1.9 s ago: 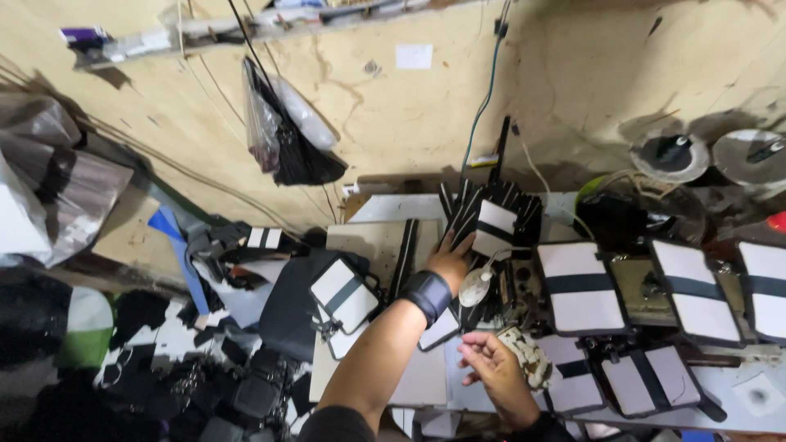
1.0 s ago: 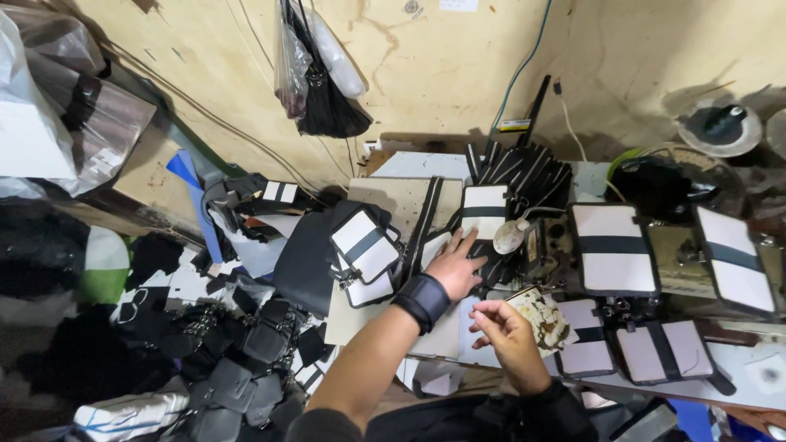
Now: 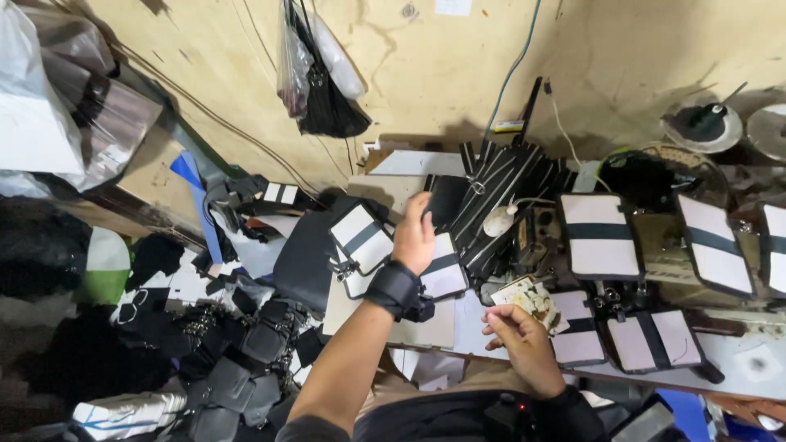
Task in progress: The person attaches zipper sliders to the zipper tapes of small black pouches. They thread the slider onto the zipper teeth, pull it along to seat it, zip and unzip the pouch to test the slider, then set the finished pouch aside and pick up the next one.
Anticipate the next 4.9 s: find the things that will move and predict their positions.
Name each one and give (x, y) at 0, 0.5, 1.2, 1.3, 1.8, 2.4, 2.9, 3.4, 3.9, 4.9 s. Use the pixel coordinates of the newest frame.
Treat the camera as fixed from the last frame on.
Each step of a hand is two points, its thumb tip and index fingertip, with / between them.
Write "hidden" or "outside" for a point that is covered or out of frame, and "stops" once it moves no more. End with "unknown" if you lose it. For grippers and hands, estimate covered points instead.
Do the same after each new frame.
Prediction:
black pouch panel with white lining and metal clasp: (445, 200) (445, 278) (421, 339) (402, 345) (357, 343) (368, 336) (419, 290) (433, 322) (432, 303) (417, 295)
black zipper tape: (422, 221) (422, 221) (422, 221) (422, 221) (414, 226) (412, 221) (460, 256) (482, 269) (489, 274) (459, 300)
left hand: (426, 215)/(428, 194) (409, 280)/(406, 256) (413, 331)/(407, 305) (395, 324)/(390, 322) (352, 328)/(354, 324) (363, 321)/(365, 317) (418, 268)/(418, 266) (439, 313)/(437, 317) (434, 284)/(431, 286) (459, 304)/(466, 286)
right hand: (491, 318)/(485, 317) (487, 304)/(488, 281) (449, 329)/(443, 314) (434, 331)/(429, 317) (407, 293)/(397, 273) (409, 259)/(411, 255) (486, 271)/(490, 257) (514, 285)/(517, 273) (522, 294)/(525, 281) (457, 314)/(468, 296)

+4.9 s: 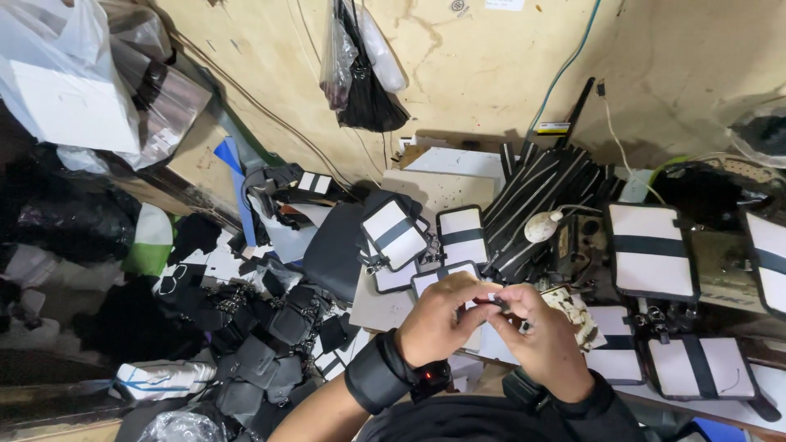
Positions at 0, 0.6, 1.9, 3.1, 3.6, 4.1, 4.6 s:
black zipper tape: (494, 302) (470, 327) (500, 323) (518, 359) (584, 356) (535, 321) (509, 309)
black zipper tape half: hidden hidden (458, 284) (467, 291) (491, 270) (453, 244) (453, 244)
left hand: (492, 307)/(502, 289) (471, 304)/(482, 299) (432, 256)/(437, 256) (470, 236)/(478, 228) (473, 248)/(482, 249) (525, 337)/(531, 330) (473, 313)/(468, 327)
right hand: (488, 316)/(500, 298) (488, 312)/(484, 300) (536, 309)/(517, 315) (546, 345)/(537, 360) (647, 351)/(618, 357) (606, 319)/(583, 319) (542, 322)/(539, 302)

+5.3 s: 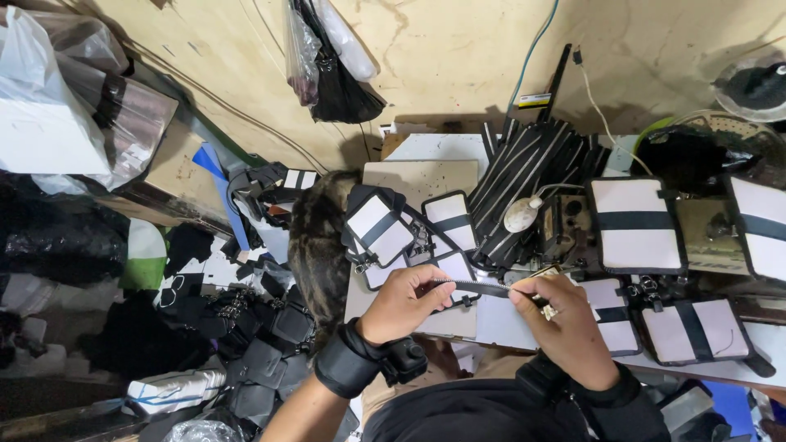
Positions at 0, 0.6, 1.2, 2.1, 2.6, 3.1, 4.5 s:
black zipper tape: (484, 290) (479, 289) (476, 293) (493, 290) (501, 282) (510, 291) (520, 272)
left hand: (454, 286)/(454, 293) (452, 281)/(450, 295) (457, 286)/(455, 298) (468, 286)/(470, 288) (461, 279)/(466, 279) (489, 287)/(501, 291) (483, 261)/(488, 249)
right hand: (513, 296)/(512, 299) (511, 303)/(509, 303) (497, 306)/(498, 302) (523, 293)/(518, 284) (549, 288)/(542, 272) (513, 305)/(510, 278) (557, 287)/(551, 281)

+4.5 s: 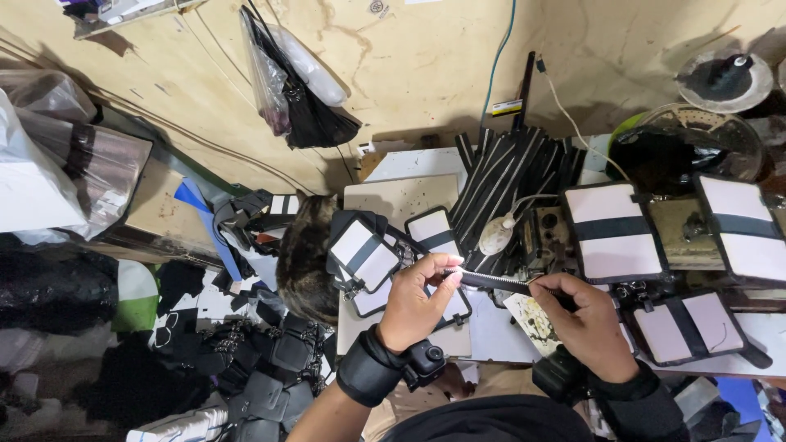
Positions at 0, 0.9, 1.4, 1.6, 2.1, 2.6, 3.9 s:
black pouch panel with white lining and metal clasp: (450, 307) (436, 298) (439, 298) (443, 298) (446, 327) (442, 323) (460, 360)
black zipper tape: (496, 282) (482, 290) (489, 290) (490, 292) (481, 296) (481, 284) (465, 331)
left hand: (457, 276)/(461, 264) (437, 295)/(430, 271) (439, 285)/(431, 268) (440, 285)/(439, 282) (440, 293)/(451, 290) (439, 317)/(434, 320) (454, 351)/(446, 316)
right hand: (534, 294)/(529, 288) (502, 304)/(496, 307) (509, 304)/(501, 306) (511, 305)/(507, 310) (498, 314)/(489, 316) (494, 300)/(487, 309) (493, 334)/(488, 338)

